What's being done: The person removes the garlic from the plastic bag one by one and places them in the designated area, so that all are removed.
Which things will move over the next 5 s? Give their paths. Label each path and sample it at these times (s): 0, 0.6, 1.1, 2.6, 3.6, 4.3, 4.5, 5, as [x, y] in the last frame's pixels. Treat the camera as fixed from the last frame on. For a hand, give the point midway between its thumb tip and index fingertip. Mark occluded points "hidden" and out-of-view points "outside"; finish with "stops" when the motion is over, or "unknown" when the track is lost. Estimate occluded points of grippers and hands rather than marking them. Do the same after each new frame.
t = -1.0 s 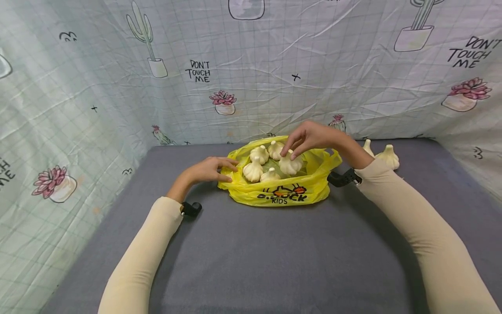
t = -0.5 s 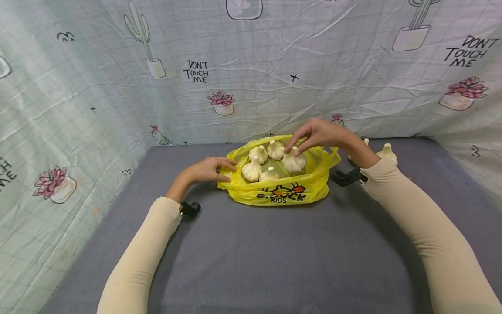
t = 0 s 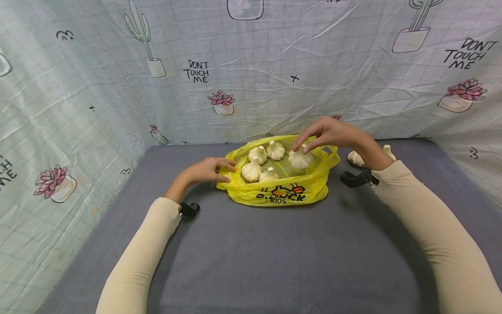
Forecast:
white garlic bulb: [300, 158] [306, 154] [319, 148] [352, 150] [398, 157] [414, 157] stops
right hand: [299, 151] [302, 146] [307, 142] [346, 139] [396, 147] [414, 147] stops

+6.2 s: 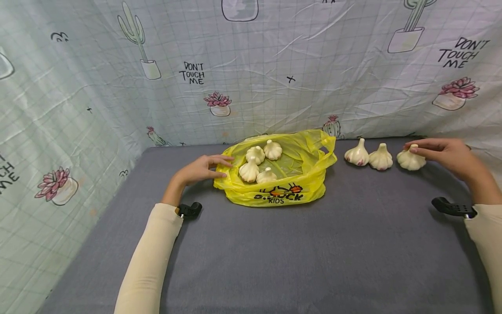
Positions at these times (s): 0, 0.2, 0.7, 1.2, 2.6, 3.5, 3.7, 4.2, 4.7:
right hand: [409, 148] [407, 150] [403, 150] [406, 137] [323, 156] [276, 169] [271, 170] [267, 173] [262, 174]

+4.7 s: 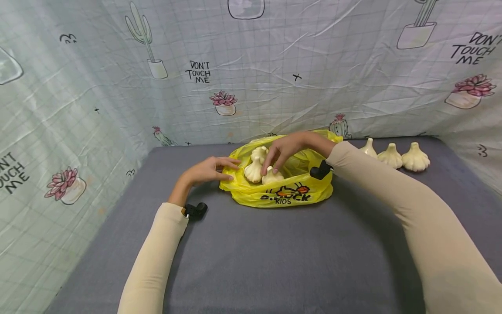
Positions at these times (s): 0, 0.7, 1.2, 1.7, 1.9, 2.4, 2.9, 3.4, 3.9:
white garlic bulb: [273, 177] [276, 171] [283, 157] [296, 158] [300, 157] [307, 159] [318, 164] [331, 168] [343, 168]
right hand: [267, 174] [265, 168] [273, 153] [288, 153] [291, 152] [298, 153] [312, 159] [327, 164] [342, 164]

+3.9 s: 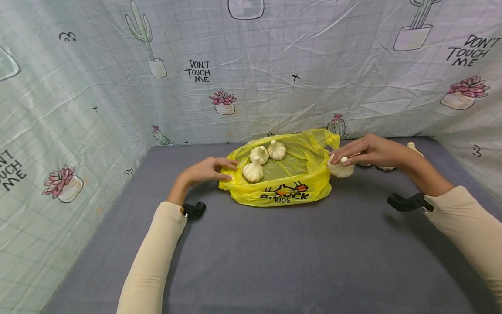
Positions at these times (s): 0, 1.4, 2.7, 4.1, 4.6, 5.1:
white garlic bulb: [341, 167] [372, 171] [369, 172] stops
right hand: [340, 163] [368, 160] [369, 162] [347, 158] [330, 158] [314, 155]

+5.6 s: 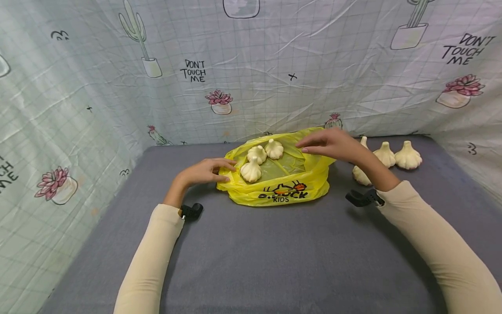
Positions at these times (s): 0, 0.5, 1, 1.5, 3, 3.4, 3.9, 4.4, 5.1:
white garlic bulb: [274, 149] [274, 149] [274, 149] [273, 149] [280, 158] [290, 155] [303, 149] [320, 149] [338, 151]
right hand: [299, 149] [283, 145] [275, 141] [269, 146] [269, 153] [279, 149] [294, 144] [312, 144] [330, 145]

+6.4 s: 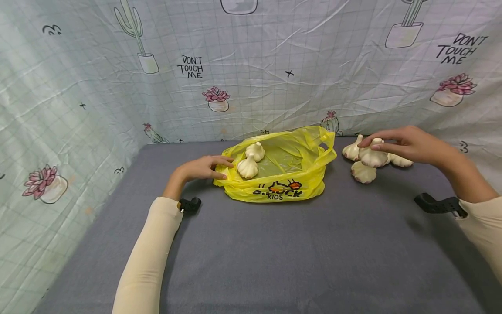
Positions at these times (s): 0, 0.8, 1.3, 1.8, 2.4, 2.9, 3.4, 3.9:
white garlic bulb: [374, 154] [391, 158] [398, 163] [394, 174] [391, 176] stops
right hand: [368, 146] [386, 149] [393, 155] [390, 167] [390, 168] [388, 168] [385, 165] [368, 162]

